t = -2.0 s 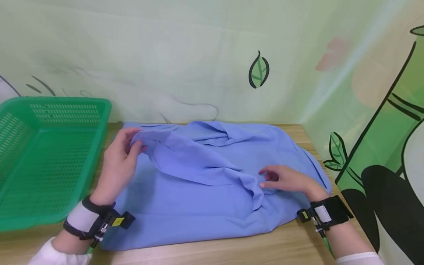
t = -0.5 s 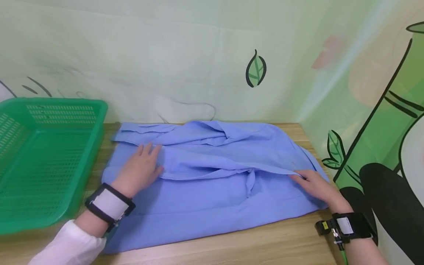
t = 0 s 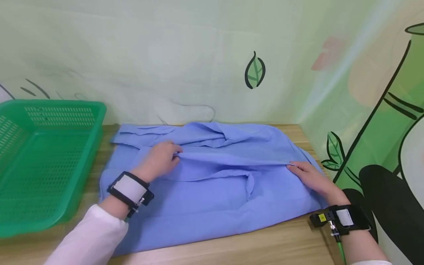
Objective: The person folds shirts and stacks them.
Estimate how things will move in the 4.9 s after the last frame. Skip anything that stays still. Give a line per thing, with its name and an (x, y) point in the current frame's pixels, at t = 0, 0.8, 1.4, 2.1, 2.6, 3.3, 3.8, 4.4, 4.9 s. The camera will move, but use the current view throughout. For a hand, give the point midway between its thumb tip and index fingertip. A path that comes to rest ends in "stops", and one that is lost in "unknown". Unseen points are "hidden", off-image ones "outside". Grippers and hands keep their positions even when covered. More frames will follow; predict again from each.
light blue button-up shirt: (212, 184) (212, 185) (213, 185) (212, 185) (212, 185) (212, 185) (213, 186) (216, 195) (215, 197)
left hand: (180, 152) (162, 165) (145, 198) (145, 210) (138, 199) (160, 213) (157, 219) (155, 223) (177, 167)
right hand: (278, 167) (295, 188) (310, 202) (311, 207) (315, 206) (269, 190) (268, 194) (278, 212) (261, 169)

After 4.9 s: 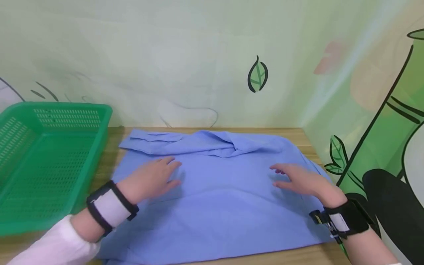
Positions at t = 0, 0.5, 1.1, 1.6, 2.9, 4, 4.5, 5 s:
left hand: (180, 169) (175, 146) (172, 124) (194, 187) (177, 144) (150, 169) (172, 168) (172, 165)
right hand: (264, 172) (255, 140) (263, 141) (261, 146) (268, 155) (293, 171) (274, 168) (266, 162)

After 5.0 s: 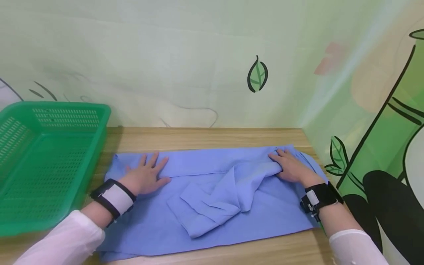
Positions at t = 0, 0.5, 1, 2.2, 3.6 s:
left hand: (171, 165) (195, 194) (150, 156) (134, 159) (172, 213)
right hand: (266, 162) (271, 166) (282, 155) (280, 147) (240, 167)

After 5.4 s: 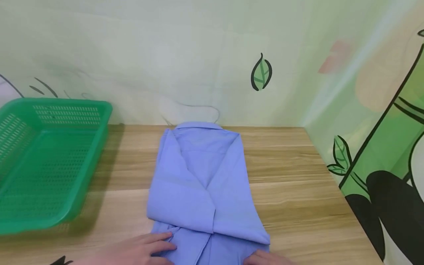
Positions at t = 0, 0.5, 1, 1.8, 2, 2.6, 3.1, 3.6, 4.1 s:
light blue button-up shirt: (205, 210) (206, 210) (206, 210) (204, 211) (206, 210) (207, 205) (207, 202) (207, 201) (205, 199)
left hand: (169, 262) (168, 246) (170, 264) (183, 261) (180, 254) (176, 194) (171, 186) (165, 187) (182, 242)
right hand: (239, 262) (241, 264) (237, 262) (241, 262) (251, 249) (248, 199) (241, 188) (241, 188) (232, 227)

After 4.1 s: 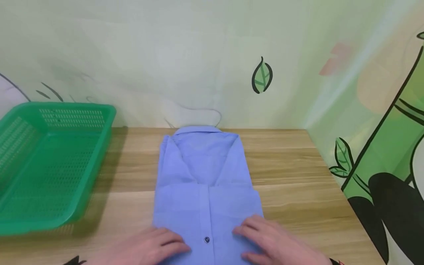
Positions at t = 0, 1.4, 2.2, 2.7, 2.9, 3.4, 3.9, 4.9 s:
light blue button-up shirt: (207, 200) (207, 199) (208, 179) (200, 170) (199, 171) (198, 172) (201, 171) (205, 170)
left hand: (184, 243) (186, 256) (161, 144) (159, 133) (158, 133) (167, 143) (171, 194) (172, 185)
right hand: (234, 229) (253, 233) (251, 159) (233, 134) (232, 134) (212, 151) (178, 196) (188, 182)

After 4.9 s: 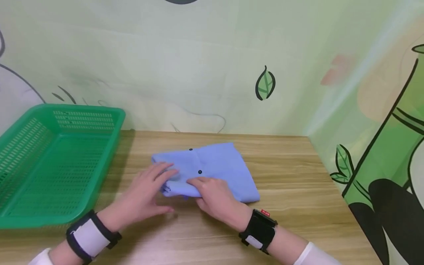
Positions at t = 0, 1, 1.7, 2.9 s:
light blue button-up shirt: (209, 172) (207, 175) (215, 187) hidden
left hand: (177, 186) (156, 130) (200, 186) unknown
right hand: (192, 184) (233, 142) (244, 154) unknown

